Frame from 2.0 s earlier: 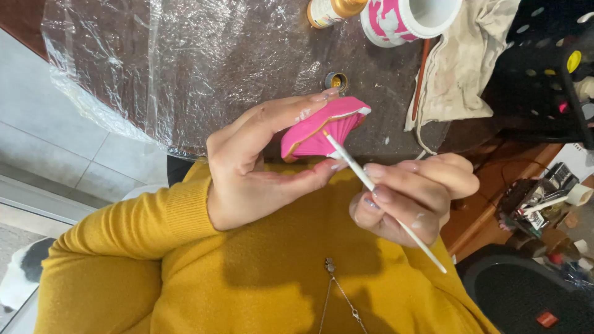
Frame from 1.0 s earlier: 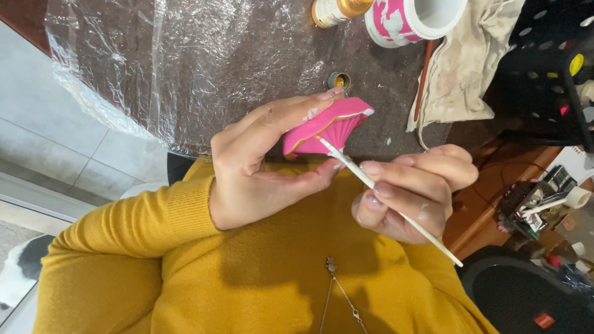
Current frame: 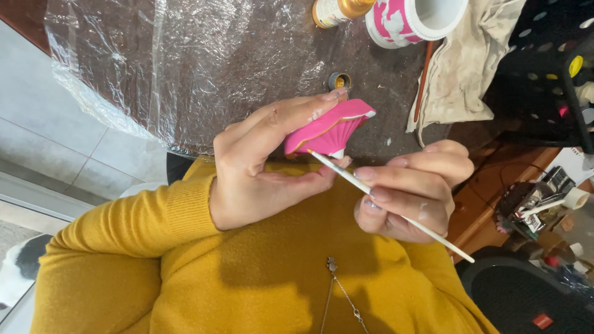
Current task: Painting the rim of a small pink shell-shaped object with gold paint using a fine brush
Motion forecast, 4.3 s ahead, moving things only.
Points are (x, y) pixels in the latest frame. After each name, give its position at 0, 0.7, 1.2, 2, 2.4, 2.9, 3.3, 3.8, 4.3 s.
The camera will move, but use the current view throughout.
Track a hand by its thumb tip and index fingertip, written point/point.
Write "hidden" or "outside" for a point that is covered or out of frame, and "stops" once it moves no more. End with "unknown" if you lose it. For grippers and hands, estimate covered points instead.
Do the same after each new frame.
fine white paintbrush: (391, 206) (388, 202) (389, 205) (378, 205) (378, 211) (379, 207) (377, 207) (384, 214) (487, 157)
left hand: (348, 154)/(331, 101) (337, 152)/(329, 100) (337, 152)/(330, 101) (341, 155)/(329, 103) (349, 164)/(328, 103) (348, 161)/(332, 101) (342, 162)/(329, 102) (351, 164)/(331, 103) (336, 157)/(325, 96)
right hand: (374, 203)/(377, 190) (370, 197)/(375, 186) (373, 201)/(378, 191) (364, 194)/(366, 193) (364, 203)/(364, 198) (365, 199)/(366, 195) (363, 196)/(362, 195) (371, 209)/(367, 202) (476, 159)/(481, 150)

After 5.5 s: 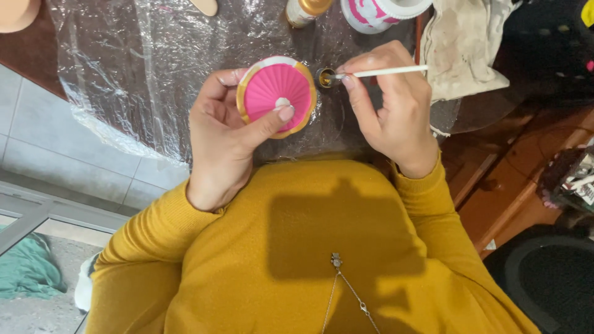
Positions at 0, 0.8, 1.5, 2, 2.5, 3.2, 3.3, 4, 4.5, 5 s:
fine white paintbrush: (378, 72) (342, 154) (339, 160) stops
left hand: (286, 113)/(246, 78) (305, 126)/(265, 86) (304, 122)/(269, 92) stops
right hand: (349, 73)/(346, 72) (336, 152)/(337, 148) (332, 161)/(334, 154) stops

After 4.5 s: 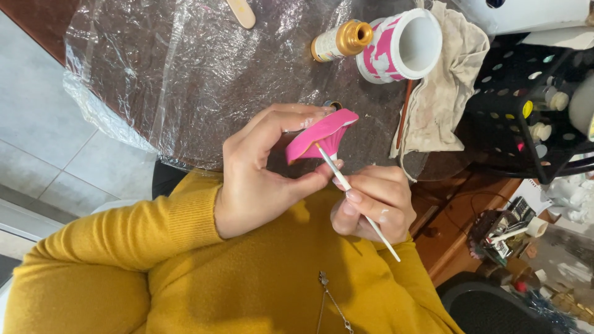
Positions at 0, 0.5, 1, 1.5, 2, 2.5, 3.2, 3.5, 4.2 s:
pink ribbed shell-shaped lid: (321, 136) (320, 135) (321, 137) (325, 144) (324, 144) (323, 144) (292, 114) (299, 118) (335, 130)
fine white paintbrush: (358, 201) (358, 199) (372, 201) (426, 146) (424, 165) (409, 169) (398, 117) (388, 115) (436, 181)
left hand: (338, 157)/(318, 124) (334, 158)/(316, 125) (332, 160)/(320, 120) (345, 169)/(331, 115) (345, 168)/(329, 115) (342, 169)/(327, 116) (302, 136)/(273, 93) (309, 141)/(285, 97) (351, 152)/(333, 116)
right hand: (352, 201)/(355, 198) (352, 199)/(354, 195) (369, 202)/(369, 195) (411, 142)/(399, 137) (408, 157)/(401, 151) (395, 163)/(389, 157) (381, 109)/(371, 112) (372, 109)/(364, 110) (423, 174)/(424, 174)

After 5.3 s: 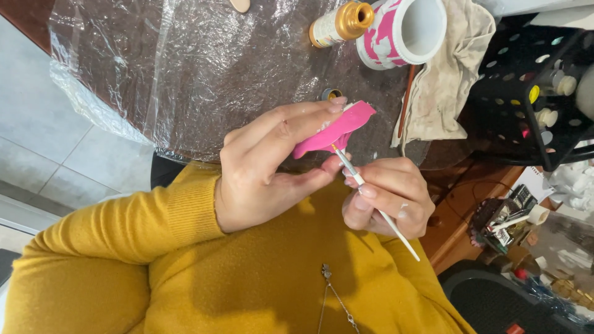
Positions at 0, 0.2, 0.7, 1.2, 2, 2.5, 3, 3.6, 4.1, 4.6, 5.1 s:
fine white paintbrush: (375, 202) (371, 205) (371, 204) (372, 205) (381, 200) (388, 202) (389, 200) (379, 207) (388, 203) stops
right hand: (366, 196)/(369, 193) (359, 199)/(362, 193) (357, 199)/(360, 193) (362, 197)/(363, 193) (371, 193)/(372, 189) (379, 199)/(381, 186) (381, 195)/(384, 186) (367, 202)/(371, 193) (380, 199)/(383, 190) stops

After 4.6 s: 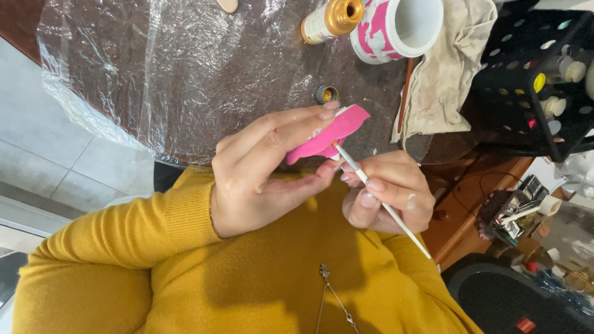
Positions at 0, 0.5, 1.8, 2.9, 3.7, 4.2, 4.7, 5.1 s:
pink ribbed shell-shaped lid: (329, 135) (328, 136) (295, 113) (313, 131) stops
fine white paintbrush: (381, 199) (383, 201) (389, 104) (395, 139) (378, 165) (397, 152) (402, 154) (405, 150)
left hand: (336, 154)/(324, 119) (337, 156)/(324, 122) (310, 136)/(284, 87) (332, 159)/(316, 100) stops
right hand: (373, 196)/(377, 187) (376, 197)/(378, 188) (367, 95)/(360, 98) (368, 132)/(359, 125) (349, 150)/(343, 143) (373, 138)/(362, 132) (380, 138)/(371, 133) (381, 137)/(374, 131)

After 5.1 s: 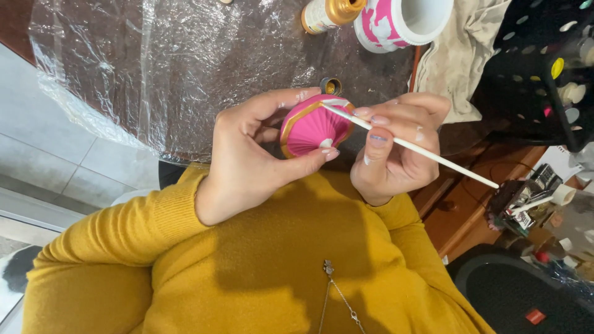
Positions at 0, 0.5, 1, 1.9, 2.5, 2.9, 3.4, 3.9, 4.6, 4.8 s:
pink ribbed shell-shaped lid: (316, 126) (316, 125) (316, 126) (316, 125) (282, 102) (287, 106) (289, 108) (313, 123) stops
fine white paintbrush: (407, 145) (388, 174) (380, 169) (414, 160) (412, 105) (395, 96) (390, 99) (418, 175) (397, 174) (399, 172)
left hand: (334, 154)/(317, 95) (334, 153)/(315, 93) (334, 154)/(316, 94) (335, 153)/(318, 99) (298, 124)/(264, 75) (307, 126)/(274, 83) (312, 129)/(278, 85) (333, 143)/(310, 112) stops
right hand: (382, 131)/(375, 124) (367, 160)/(367, 146) (358, 155)/(358, 142) (394, 146)/(391, 135) (385, 93)/(376, 98) (369, 87)/(363, 88) (367, 87)/(360, 90) (399, 172)/(392, 161) (378, 171)/(370, 158) (380, 170)/(373, 155)

